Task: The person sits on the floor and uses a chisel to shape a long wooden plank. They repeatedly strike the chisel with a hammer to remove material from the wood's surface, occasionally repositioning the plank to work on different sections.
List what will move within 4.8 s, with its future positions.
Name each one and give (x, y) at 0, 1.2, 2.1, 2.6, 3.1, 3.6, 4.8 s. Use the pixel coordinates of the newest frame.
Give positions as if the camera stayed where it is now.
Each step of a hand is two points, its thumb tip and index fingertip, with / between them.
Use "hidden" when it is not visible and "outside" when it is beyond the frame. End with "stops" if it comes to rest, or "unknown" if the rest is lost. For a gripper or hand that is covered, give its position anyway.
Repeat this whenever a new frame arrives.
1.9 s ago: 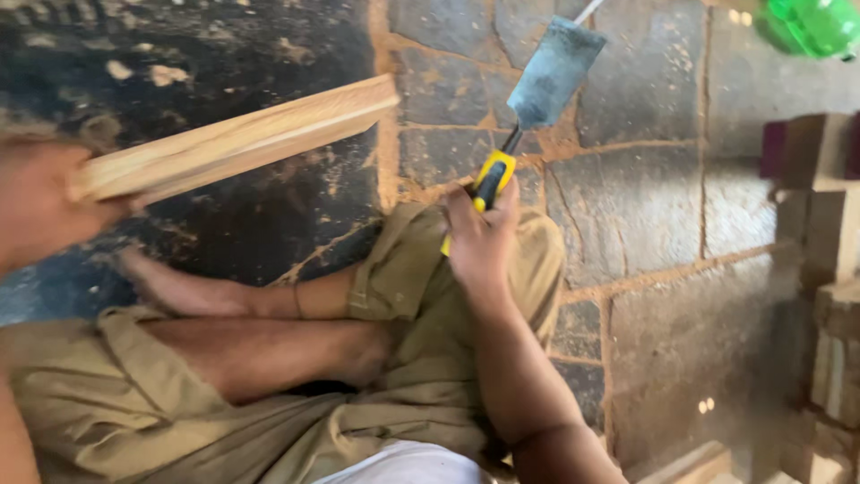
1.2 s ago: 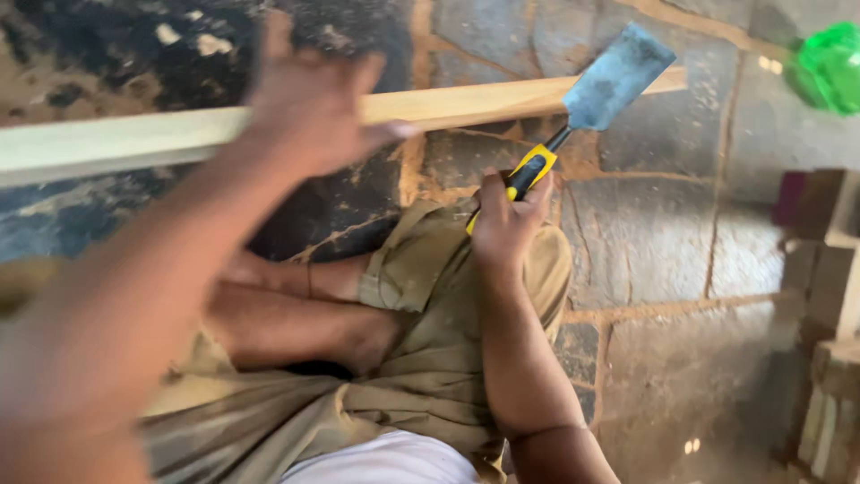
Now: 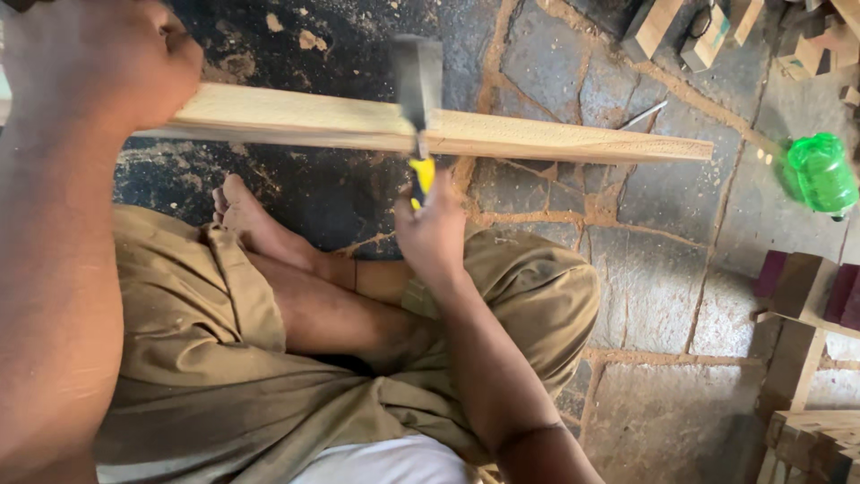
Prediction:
long light wooden plank: (356, 124) (357, 116) (369, 119) (366, 113) (343, 119) (331, 119) (308, 110)
wide chisel with yellow and black handle: (421, 137) (437, 144) (506, 140) (559, 167) (491, 167) (388, 129) (375, 120)
left hand: (171, 50)/(158, 47) (162, 36)/(161, 30) (170, 30)/(160, 20) (171, 29)/(163, 20) (168, 43)/(165, 37) (166, 45)/(163, 29) (181, 40)/(168, 21)
right hand: (407, 187)/(422, 170) (418, 189)/(437, 176) (458, 195)/(479, 188) (476, 188)/(502, 186) (430, 177)/(448, 180) (386, 185)/(406, 175) (372, 183)/(396, 156)

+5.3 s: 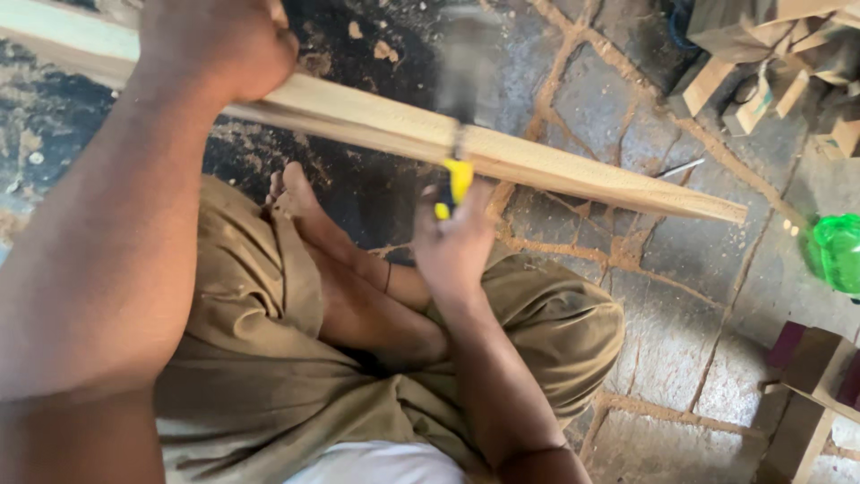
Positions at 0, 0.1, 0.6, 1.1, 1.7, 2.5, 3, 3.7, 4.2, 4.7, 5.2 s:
long light wooden plank: (374, 122) (373, 125) (368, 138) (408, 117) (512, 149) (512, 151) (493, 151) (512, 146) (514, 148) (513, 154) (518, 155)
wide chisel with yellow and black handle: (460, 134) (529, 179) (463, 188) (374, 155) (554, 194) (478, 135) (515, 181) (378, 112) (408, 112) (431, 128) (449, 130)
right hand: (432, 191)/(454, 181) (454, 193)/(483, 191) (426, 238)/(454, 227) (349, 223)/(374, 203) (473, 199)/(498, 194) (422, 189)/(446, 170) (439, 193)/(462, 184) (359, 174)/(381, 144) (374, 170)/(396, 150) (369, 175)/(393, 167) (376, 162)/(398, 154)

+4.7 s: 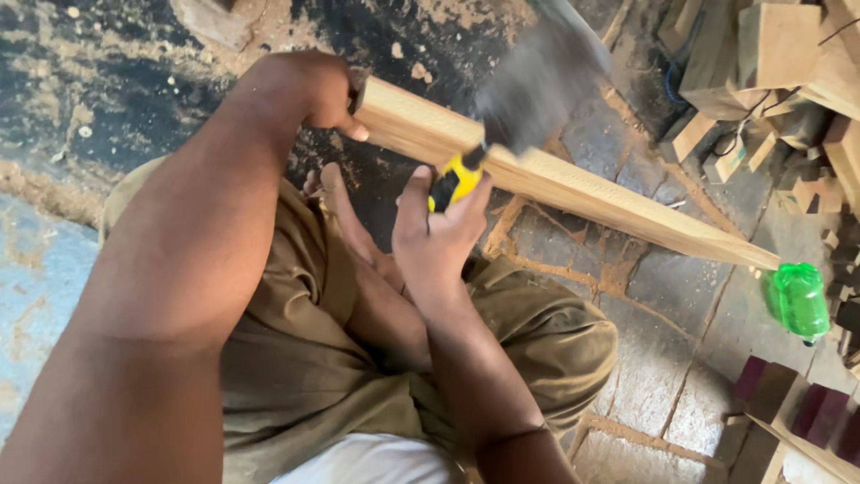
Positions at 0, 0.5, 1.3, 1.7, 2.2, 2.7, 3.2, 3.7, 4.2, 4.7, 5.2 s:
wide chisel with yellow and black handle: (486, 145) (504, 149) (551, 188) (583, 199) (559, 207) (497, 163) (511, 156) (542, 167) (570, 185) (593, 224) (565, 212)
left hand: (362, 140)/(336, 111) (362, 140)/(342, 107) (363, 135)/(351, 98) (355, 133)/(351, 98) (356, 133)/(350, 102) (352, 136)/(347, 107) (348, 132)/(344, 102) (346, 133)/(347, 102) (342, 137)/(345, 107) (343, 141)/(342, 110) (371, 148)/(368, 90)
right hand: (422, 182)/(445, 177) (433, 171)/(453, 166) (473, 196)/(495, 192) (501, 197)/(526, 194) (499, 198)/(515, 203) (462, 208)/(493, 199) (472, 200)/(489, 194) (492, 214)/(524, 195) (510, 213)/(531, 208) (520, 224)/(540, 221) (509, 214)/(533, 216)

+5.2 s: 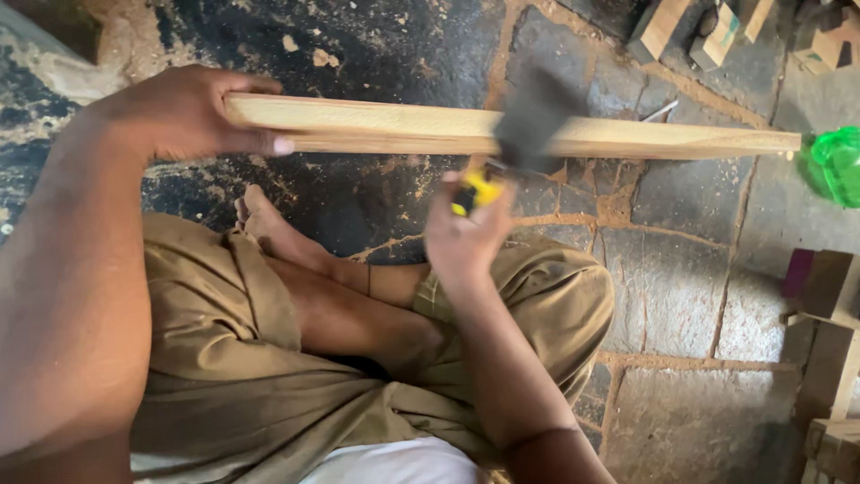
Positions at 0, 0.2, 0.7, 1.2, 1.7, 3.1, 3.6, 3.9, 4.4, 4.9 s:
long light wooden plank: (486, 132) (502, 134) (502, 133) (510, 134) (508, 139) (514, 135) (519, 133) (514, 137) (530, 137) (540, 142)
wide chisel with yellow and black handle: (501, 159) (459, 123) (527, 139) (580, 155) (559, 172) (503, 149) (498, 136) (512, 147) (490, 151) (520, 141)
left hand: (285, 156)/(266, 96) (284, 151)/(271, 103) (280, 155)/(259, 104) (281, 153)/(255, 103) (276, 154)/(258, 101) (271, 155)/(250, 108) (272, 152)/(251, 100) (268, 154)/(245, 102) (311, 154)/(295, 84) (325, 158)/(285, 124)
right hand: (444, 178)/(469, 173) (437, 177)/(452, 166) (470, 188)/(490, 178) (502, 190)/(520, 189) (498, 189)/(515, 189) (487, 196)/(506, 193) (473, 188)/(491, 181) (483, 182)/(501, 179) (473, 202)/(498, 193) (495, 189)/(514, 187)

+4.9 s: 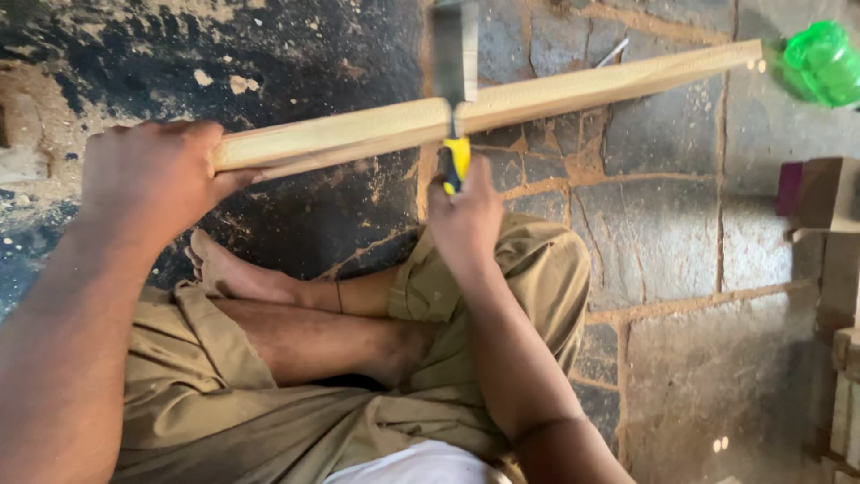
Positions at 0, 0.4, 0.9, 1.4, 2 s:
long light wooden plank: (477, 110) (479, 107) (473, 111) (459, 111) (382, 126)
wide chisel with yellow and black handle: (454, 114) (463, 108) (531, 135) (522, 138) (413, 138)
left hand: (257, 182)/(207, 159) (255, 183)/(203, 159) (257, 184)/(207, 161) (226, 193)/(188, 152) (195, 100)/(166, 127)
right hand: (443, 171)/(461, 164) (448, 175)/(465, 164) (475, 183)/(497, 172) (473, 175)/(490, 180) (412, 183)/(430, 172)

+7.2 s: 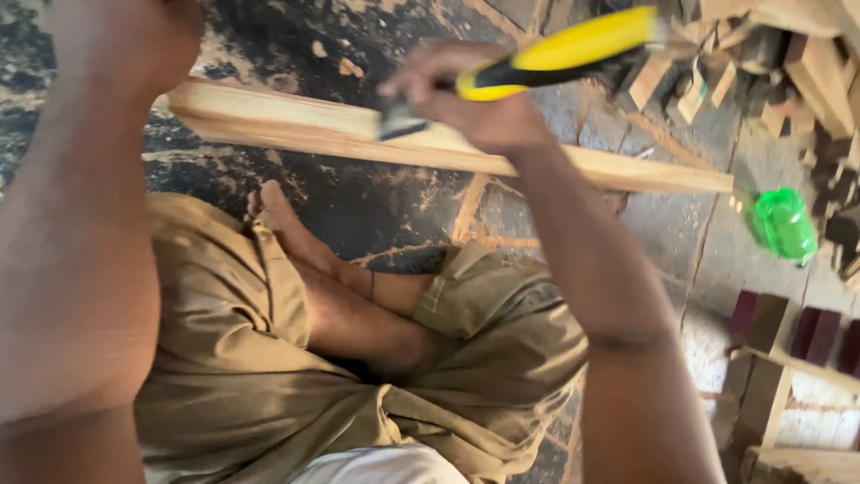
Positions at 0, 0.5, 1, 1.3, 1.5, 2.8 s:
long light wooden plank: hidden (422, 150) (516, 166) (470, 155) (443, 147) (418, 156)
wide chisel with yellow and black handle: (477, 83) (618, 131) (663, 170) (685, 184) (656, 215) (591, 149)
right hand: (413, 101)/(423, 105) (547, 135)/(552, 136) (595, 160)/(596, 160) (639, 169)/(649, 142) (626, 186)/(637, 153) (560, 154)/(565, 135)

